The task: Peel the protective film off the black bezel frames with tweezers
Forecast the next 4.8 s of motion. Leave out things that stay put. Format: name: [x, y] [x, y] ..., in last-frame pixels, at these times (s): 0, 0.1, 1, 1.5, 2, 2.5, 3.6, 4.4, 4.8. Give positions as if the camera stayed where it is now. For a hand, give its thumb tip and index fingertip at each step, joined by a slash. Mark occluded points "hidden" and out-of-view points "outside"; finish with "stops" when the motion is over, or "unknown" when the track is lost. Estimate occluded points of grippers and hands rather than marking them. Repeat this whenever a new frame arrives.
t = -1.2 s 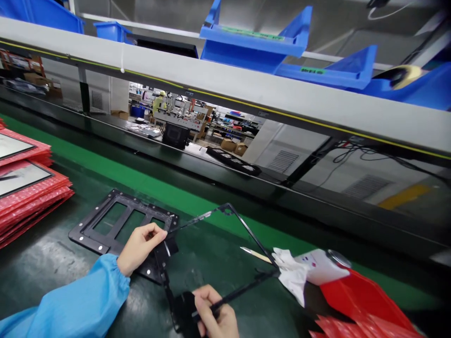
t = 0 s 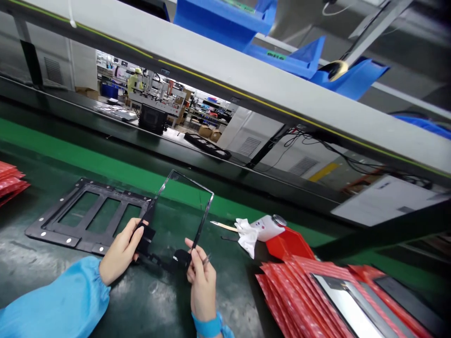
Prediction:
black bezel frame: [178, 225] [178, 225] [178, 226] [177, 225] [168, 222] [168, 220] [166, 212] [163, 205] [142, 234]
metal tweezers: [206, 260] [208, 260] [210, 263] [211, 262] [205, 261] [205, 260] [200, 263] [190, 254] [203, 252]
left hand: [146, 229]/[148, 222] [145, 230]/[147, 221] [143, 231]/[148, 224] [143, 232]/[147, 225] [140, 227]/[142, 223] [141, 227]/[142, 222] [139, 220]/[138, 213] [157, 241]/[165, 230] [165, 264]/[176, 256]
right hand: [193, 249]/[188, 239] [194, 249]/[188, 241] [197, 251]/[189, 253] [197, 251]/[190, 249] [196, 247]/[184, 246] [194, 247]/[184, 248] [184, 255]/[182, 238] [176, 252]/[176, 244] [188, 247]/[183, 248]

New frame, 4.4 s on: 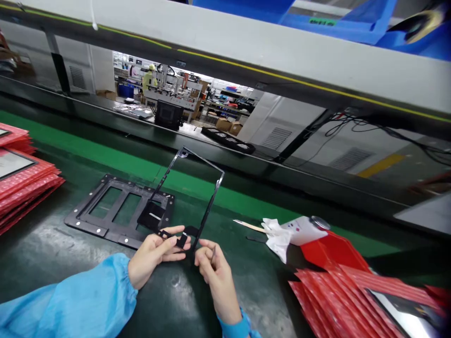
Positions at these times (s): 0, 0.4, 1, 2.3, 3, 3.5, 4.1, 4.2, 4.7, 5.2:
black bezel frame: [183, 202] [163, 229] [141, 291] [141, 287] [144, 291] [145, 293] [147, 289] [147, 289] [147, 294] [140, 285]
metal tweezers: [214, 253] [227, 253] [211, 244] [200, 253] [201, 253] [201, 254] [225, 249] [223, 247] [217, 251] [226, 251]
left hand: [179, 238]/[186, 227] [187, 261]/[198, 254] [181, 240]/[187, 235] [182, 249]/[189, 238] [184, 253]/[191, 243] [185, 254]/[192, 243] [184, 247]/[191, 241] [185, 248]/[192, 243] [187, 255]/[193, 250] [175, 235]/[181, 230]
right hand: [198, 250]/[197, 242] [211, 246]/[205, 246] [209, 249]/[206, 246] [201, 259]/[197, 263] [202, 259]/[200, 265] [203, 260]/[200, 267] [227, 250]/[221, 245] [221, 247]/[214, 244] [210, 249]/[205, 258] [215, 245]/[206, 249]

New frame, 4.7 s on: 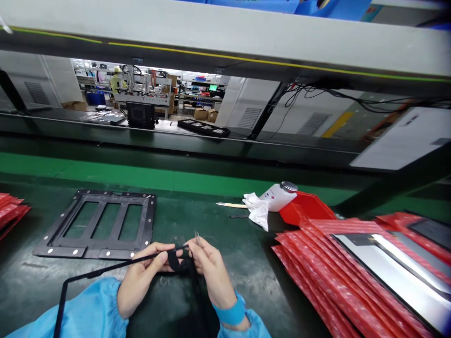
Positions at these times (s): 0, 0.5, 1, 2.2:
black bezel frame: [130, 305] [122, 298] [114, 301] [116, 309]
metal tweezers: [197, 239] [206, 238] [217, 291] [219, 306]
left hand: [167, 252]/[175, 245] [152, 236]/[161, 229] [143, 232]/[151, 223] [147, 238]/[156, 229]
right hand: [189, 240]/[188, 250] [193, 234]/[189, 240] [202, 285]/[199, 295] [202, 305]/[201, 305]

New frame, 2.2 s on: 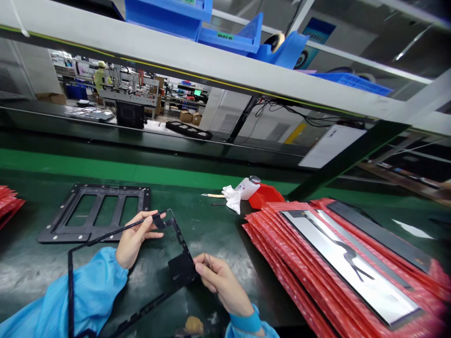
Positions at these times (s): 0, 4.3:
right hand: [196, 261]/[194, 265] [421, 257]/[426, 258]

